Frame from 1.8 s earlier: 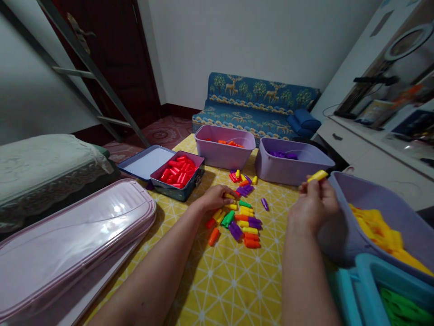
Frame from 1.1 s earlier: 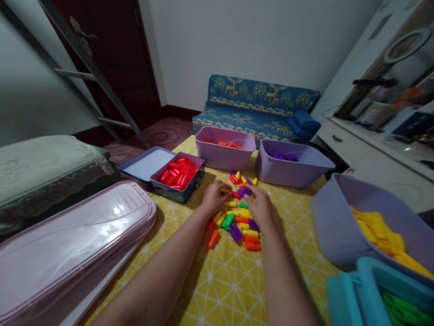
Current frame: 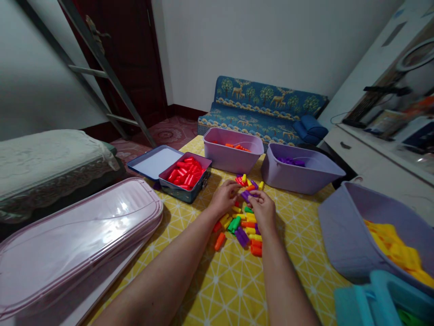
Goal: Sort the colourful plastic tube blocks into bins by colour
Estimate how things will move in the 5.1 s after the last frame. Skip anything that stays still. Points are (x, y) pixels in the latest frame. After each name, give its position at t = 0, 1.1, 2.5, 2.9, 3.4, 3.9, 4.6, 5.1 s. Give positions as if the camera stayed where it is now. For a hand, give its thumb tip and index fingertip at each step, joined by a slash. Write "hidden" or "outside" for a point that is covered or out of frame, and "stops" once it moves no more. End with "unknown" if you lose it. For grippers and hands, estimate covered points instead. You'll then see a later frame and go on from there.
purple tube blocks: (247, 196) (269, 193) (289, 161) hidden hidden hidden hidden hidden
purple tube blocks: hidden hidden (239, 185) (242, 187) (251, 189) (254, 186) (284, 159) hidden
left hand: (239, 194)/(243, 187) (255, 191)/(264, 185) (241, 190)/(243, 176) (246, 191)/(247, 185) (246, 191)/(251, 182) (244, 188)/(248, 185) (242, 190)/(248, 185) (241, 190)/(247, 187)
right hand: (249, 196)/(250, 194) (274, 197)/(275, 197) (286, 160)/(295, 158) (263, 200)/(259, 193) (248, 193)/(250, 187) (253, 188)/(255, 184) (281, 167)/(295, 160) (248, 204)/(249, 201)

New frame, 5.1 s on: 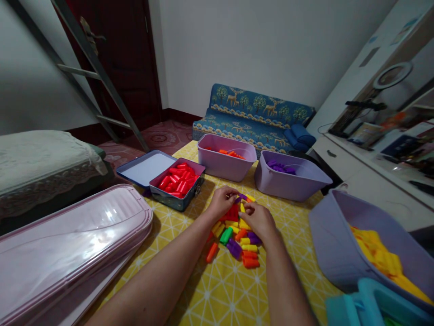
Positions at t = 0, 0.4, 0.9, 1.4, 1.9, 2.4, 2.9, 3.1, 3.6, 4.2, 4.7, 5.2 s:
yellow tube block: hidden hidden (259, 194) (319, 204) hidden hidden hidden hidden hidden hidden hidden hidden
yellow tube block: hidden hidden hidden hidden hidden (243, 199) (261, 194) (353, 206) (365, 224) hidden hidden hidden
left hand: (235, 197)/(240, 194) (236, 204)/(246, 199) (233, 203)/(242, 198) (235, 204)/(243, 202) (236, 204)/(243, 202) (241, 199)/(244, 191) (242, 198)/(243, 199) (240, 200)/(242, 199) (248, 197)/(247, 201) (267, 205)/(270, 201) (231, 201)/(235, 195) (235, 205)/(242, 199)
right hand: (242, 211)/(243, 208) (242, 207)/(241, 205) (260, 199)/(259, 197) (317, 197)/(322, 200) (369, 227)/(359, 211) (243, 200)/(242, 196) (259, 197)/(260, 205) (344, 202)/(331, 197) (371, 223)/(352, 211) (303, 197)/(296, 194) (251, 209)/(242, 200) (261, 201)/(261, 201)

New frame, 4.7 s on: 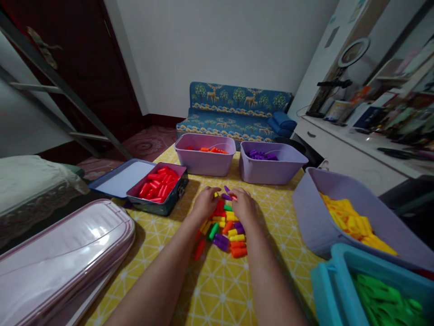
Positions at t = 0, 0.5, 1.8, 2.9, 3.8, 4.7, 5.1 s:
left hand: (216, 197)/(219, 190) (220, 200)/(226, 193) (222, 201)/(226, 194) (219, 212)/(221, 197) (239, 178)/(248, 163) (226, 186)/(224, 178) (230, 199)/(238, 196)
right hand: (236, 200)/(227, 194) (243, 191)/(244, 191) (233, 218)/(233, 208) (247, 228)/(243, 217) (247, 198)/(247, 196) (248, 194)/(244, 191) (242, 196)/(238, 193)

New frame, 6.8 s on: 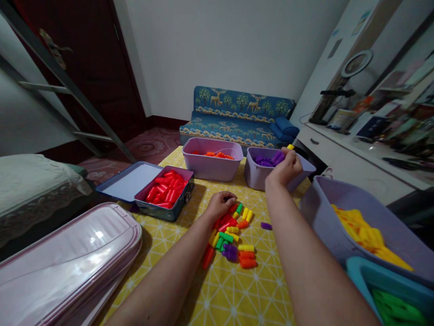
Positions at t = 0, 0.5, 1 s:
purple tube blocks: (278, 158) (239, 196) (237, 195)
yellow tube block: (290, 148) (244, 186) hidden
right hand: (294, 153)/(282, 149) (245, 194)/(239, 188) (247, 196)/(245, 202)

